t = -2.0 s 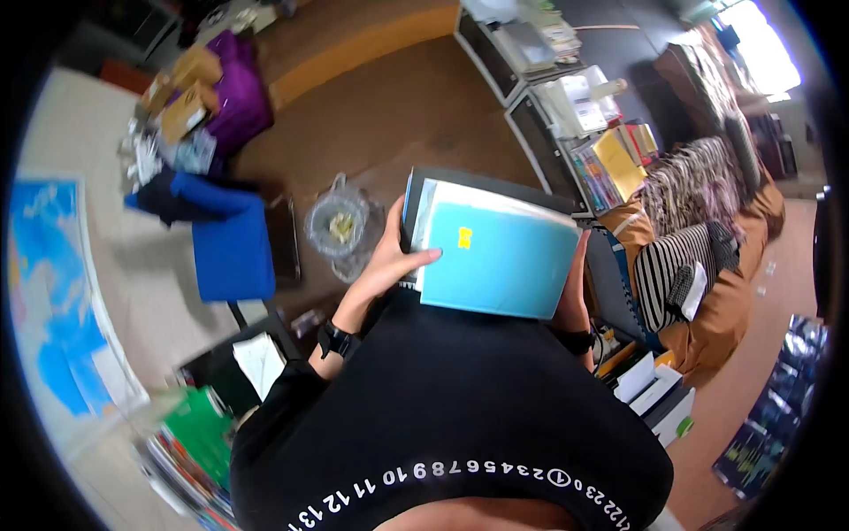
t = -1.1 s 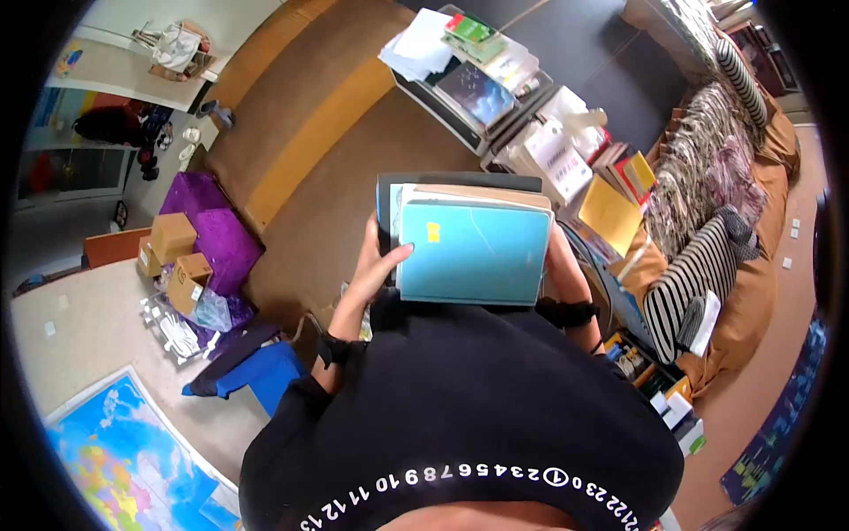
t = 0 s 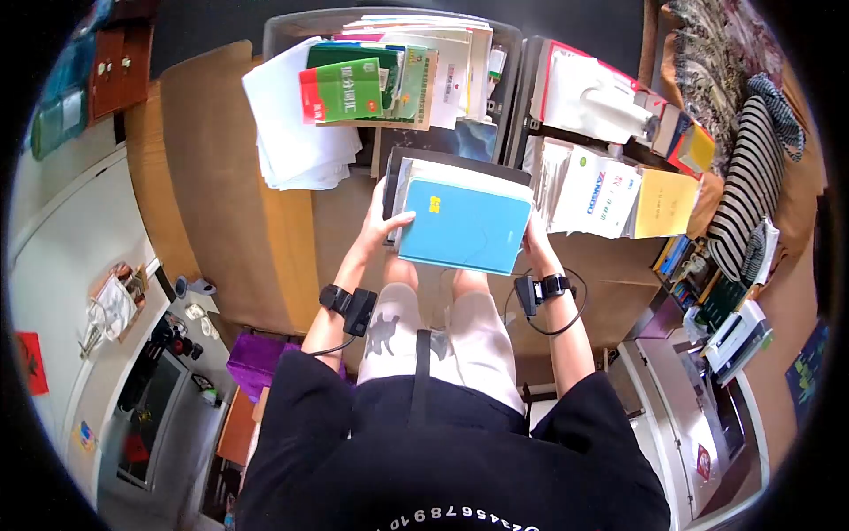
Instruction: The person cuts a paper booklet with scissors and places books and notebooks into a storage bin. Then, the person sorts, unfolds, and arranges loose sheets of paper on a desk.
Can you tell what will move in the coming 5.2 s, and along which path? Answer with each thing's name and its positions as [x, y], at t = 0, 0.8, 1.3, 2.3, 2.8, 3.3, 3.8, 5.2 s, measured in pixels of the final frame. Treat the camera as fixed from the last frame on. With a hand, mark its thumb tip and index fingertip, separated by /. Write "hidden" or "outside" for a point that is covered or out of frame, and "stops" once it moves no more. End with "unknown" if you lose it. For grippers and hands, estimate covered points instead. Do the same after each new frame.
stack of notebooks with light blue cover: [463, 220] [450, 184] [447, 179] [444, 175] [441, 173] [410, 178] [439, 172] [434, 170]
left hand: [415, 219]/[394, 176] [409, 166]/[391, 148] [405, 162]/[389, 143] [388, 159]/[391, 159] [383, 160]/[383, 158] [379, 160]/[380, 158] [392, 126]/[404, 135] [379, 147]/[382, 149]
right hand: [530, 199]/[507, 208] [512, 162]/[495, 171] [510, 157]/[495, 165] [510, 158]/[499, 168] [508, 153]/[500, 162] [522, 181]/[517, 182] [498, 200]/[492, 209] [502, 186]/[499, 196]

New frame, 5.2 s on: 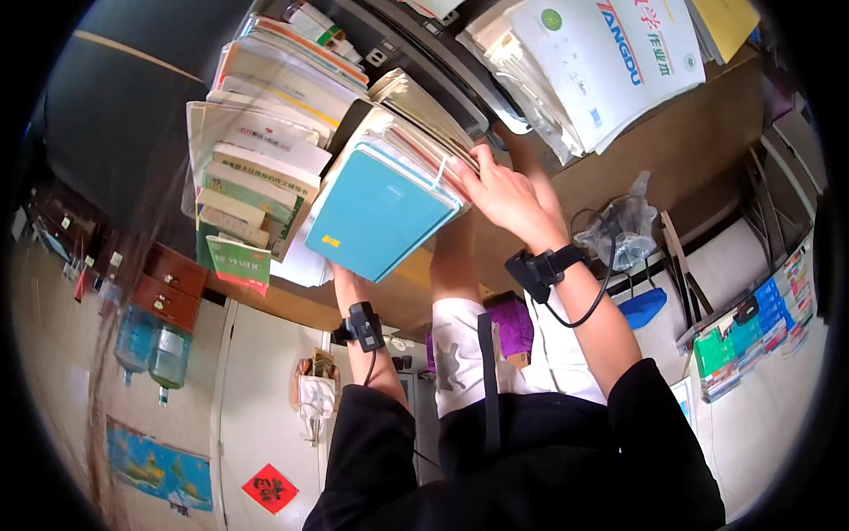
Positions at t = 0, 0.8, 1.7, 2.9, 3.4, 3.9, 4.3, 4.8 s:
stack of notebooks with light blue cover: [379, 208] [377, 209] [350, 241] [373, 220] [362, 251] [367, 238] [376, 209] [376, 232]
left hand: [323, 229]/[334, 217] [323, 220]/[337, 206] [368, 242]/[373, 208] [396, 243]/[398, 219] [387, 269]/[385, 238] [384, 260]/[395, 223] [382, 233]/[408, 212] [436, 262]/[439, 246]
right hand: [459, 164]/[480, 159] [436, 134]/[438, 119] [328, 173]/[347, 145] [333, 161]/[364, 115] [307, 197]/[331, 140] [313, 176]/[337, 128] [305, 143]/[331, 90] [366, 212]/[353, 183]

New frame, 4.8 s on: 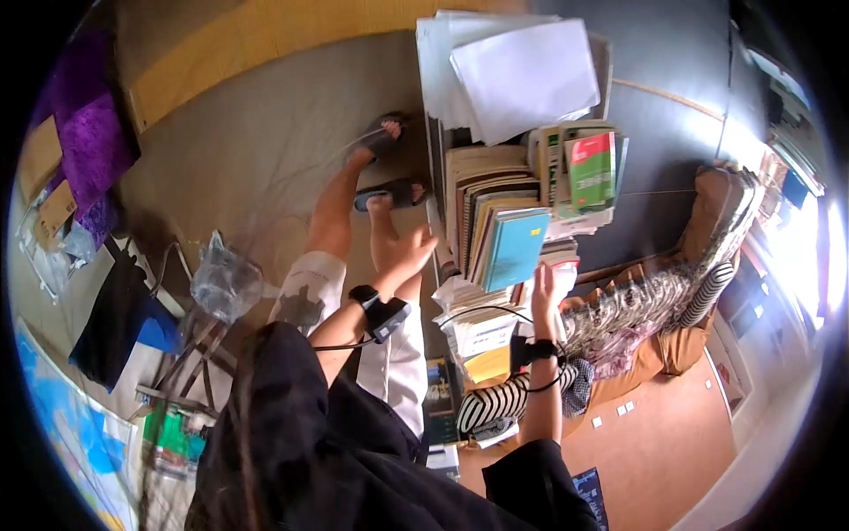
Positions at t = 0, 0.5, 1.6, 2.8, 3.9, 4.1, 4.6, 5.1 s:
white lined paper sheets: hidden hidden [207, 423] [207, 423] [230, 438] stops
white paper sheet: hidden hidden hidden hidden [204, 423] [204, 421] [207, 430] [214, 459]
left hand: [435, 238]/[427, 228] [245, 318]/[252, 311] [301, 418]/[306, 413] [270, 459]/[271, 455] [229, 459]/[231, 455] [225, 458]/[227, 453] [233, 461]/[234, 456] [233, 461]/[231, 458]
right hand: [536, 273]/[540, 264] [424, 347]/[430, 336] [203, 406]/[205, 397] [203, 414]/[203, 409] [207, 424]/[197, 420] [207, 421]/[196, 417] [202, 428]/[202, 426] [222, 464]/[222, 462]

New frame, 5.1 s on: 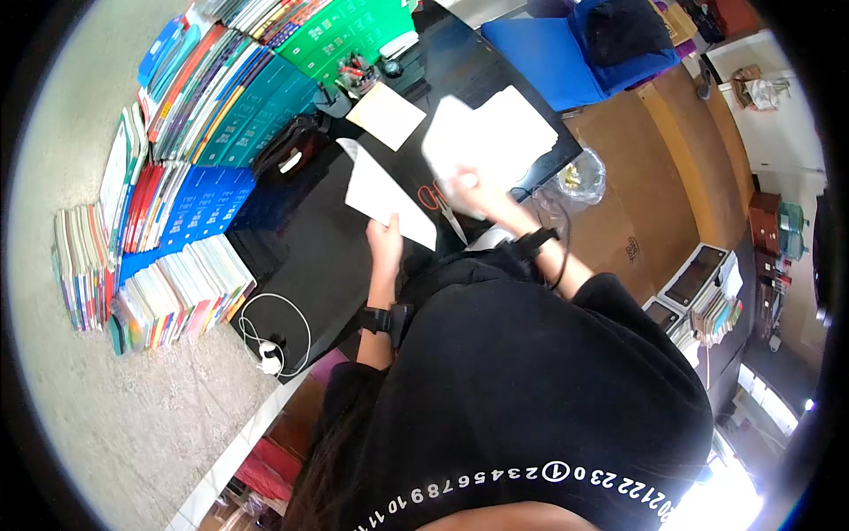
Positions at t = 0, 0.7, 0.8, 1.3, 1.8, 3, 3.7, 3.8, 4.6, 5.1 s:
white lined paper sheets: [386, 195] [400, 175] [393, 170] [401, 157] [390, 170] [423, 120] [468, 132] [469, 132] [479, 147] [483, 165]
white handwritten paper sheet: hidden [501, 137] [497, 138] [524, 115] [516, 115] [436, 91] [463, 120] [461, 122] hidden hidden
left hand: [395, 212]/[392, 206] [405, 169]/[398, 168] [404, 165]/[395, 165] [415, 145]/[405, 146] [404, 163]/[394, 164] [459, 140]/[447, 122] [406, 172]/[426, 167] [406, 175]/[427, 169] [449, 171]/[443, 155] [455, 169]/[451, 158]
right hand: [457, 176]/[455, 176] [529, 145]/[539, 133] [531, 147]/[543, 132] [533, 138]/[536, 131] [532, 148]/[528, 140] [450, 122]/[450, 109] [504, 137]/[495, 114] [511, 139]/[506, 117] [533, 143]/[526, 130] [530, 145]/[518, 131]

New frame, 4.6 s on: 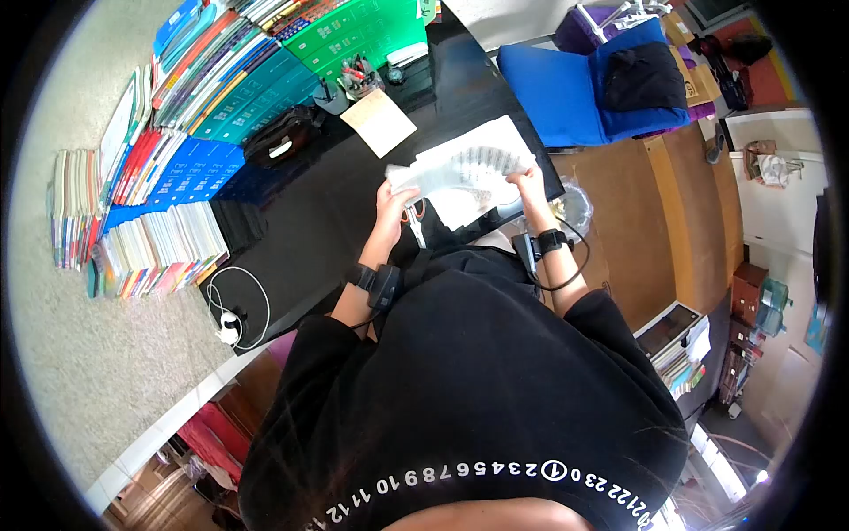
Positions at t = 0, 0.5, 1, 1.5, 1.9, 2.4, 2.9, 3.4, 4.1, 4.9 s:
white lined paper sheets: [460, 170] [464, 186] [441, 186] [356, 241] [360, 248] [347, 248] [350, 247] [346, 246] [292, 285] [356, 239]
white paper sheet: hidden hidden hidden [474, 167] [470, 171] [456, 176] [477, 161] [420, 163] [361, 240] [358, 237]
left hand: [416, 193]/[415, 176] [425, 190]/[425, 179] [398, 188]/[397, 185] [333, 266]/[335, 268] [334, 274]/[336, 276] [322, 271]/[324, 273] [326, 273]/[327, 274] [321, 274]/[322, 270] [273, 310]/[272, 305] [314, 265]/[319, 263]
right hand: [508, 180]/[504, 165] [506, 180]/[498, 164] [485, 180]/[489, 170] [442, 216]/[447, 185] [456, 202]/[463, 189] [503, 174]/[503, 174] [517, 155]/[512, 152] [450, 153]/[445, 147] [406, 214]/[410, 214] [414, 216]/[416, 217]

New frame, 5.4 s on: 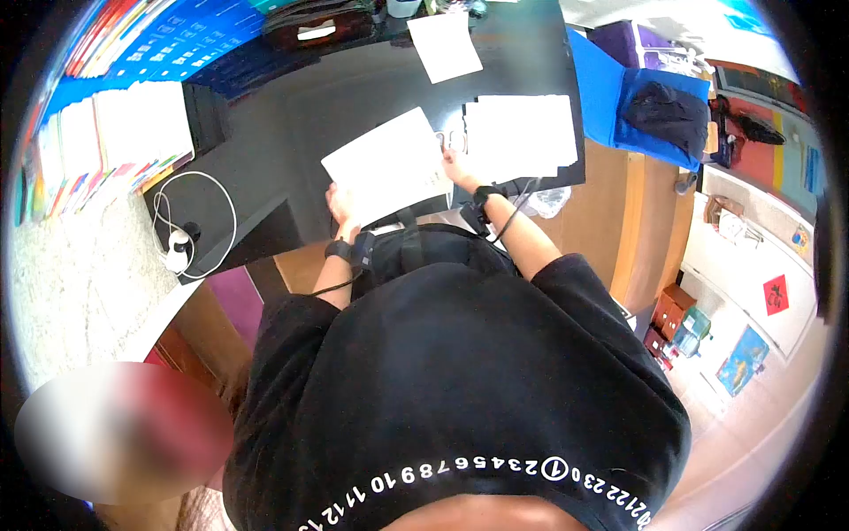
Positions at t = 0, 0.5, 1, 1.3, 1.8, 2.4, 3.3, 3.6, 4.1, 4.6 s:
white lined paper sheets: [385, 166] [382, 165] [356, 174] [358, 171] [361, 164] [361, 164] [361, 164] [361, 168] [377, 162] [381, 156]
white paper sheet: [395, 167] [402, 165] [406, 151] [408, 149] hidden hidden hidden hidden hidden hidden
folded handwritten paper sheet: [521, 135] [521, 135] [514, 137] [503, 145] [493, 120] [470, 98] [498, 139] [525, 140] [505, 156] [485, 168]
left hand: [348, 187]/[339, 183] [345, 185]/[334, 187] [329, 200]/[321, 205] [335, 200]/[329, 206] [412, 148]/[414, 135] [441, 155]/[447, 138] [448, 180]/[445, 135] [344, 190]/[329, 188] [343, 186]/[333, 198] [349, 177]/[346, 180]
right hand: [441, 160]/[444, 159] [438, 158]/[443, 153] [503, 133]/[515, 101] [510, 131]/[521, 113] [524, 156]/[525, 146] [467, 180]/[475, 144] [519, 172]/[513, 136] [553, 186]/[550, 154] [534, 191]/[531, 158] [509, 198]/[510, 171]

